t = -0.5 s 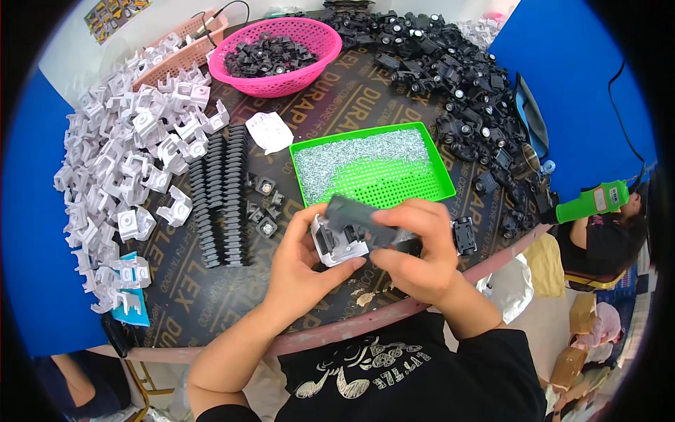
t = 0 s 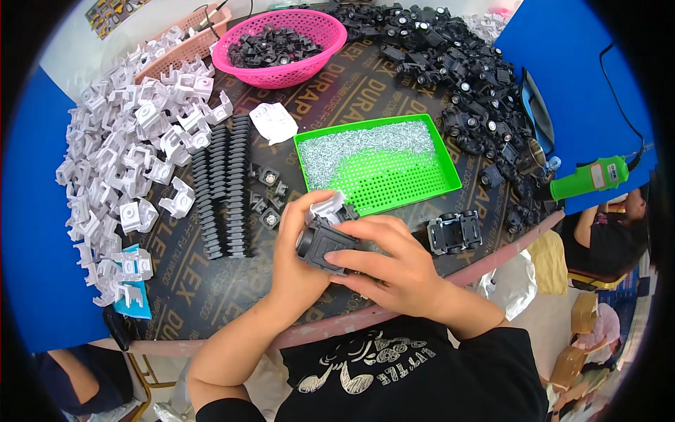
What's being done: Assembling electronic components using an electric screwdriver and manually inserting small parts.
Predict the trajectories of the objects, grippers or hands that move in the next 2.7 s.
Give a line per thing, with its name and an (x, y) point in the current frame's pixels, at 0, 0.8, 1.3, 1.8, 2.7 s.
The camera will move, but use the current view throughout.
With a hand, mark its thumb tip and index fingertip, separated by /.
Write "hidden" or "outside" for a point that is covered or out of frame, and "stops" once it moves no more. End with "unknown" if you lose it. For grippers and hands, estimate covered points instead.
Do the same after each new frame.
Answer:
white plastic toy car body: (329, 211) (333, 236) (335, 246) (369, 262) (400, 296)
black toy car chassis with wheels: (329, 247) (361, 219) (363, 241) (393, 257) (419, 280)
left hand: (348, 253)/(329, 196) (362, 257)/(344, 188) (367, 276)/(351, 191) (401, 303)/(382, 217) (425, 309)/(396, 241)
right hand: (345, 283)/(334, 257) (373, 244)/(370, 209) (385, 276)/(376, 252) (418, 295)/(423, 282) (433, 310)/(438, 288)

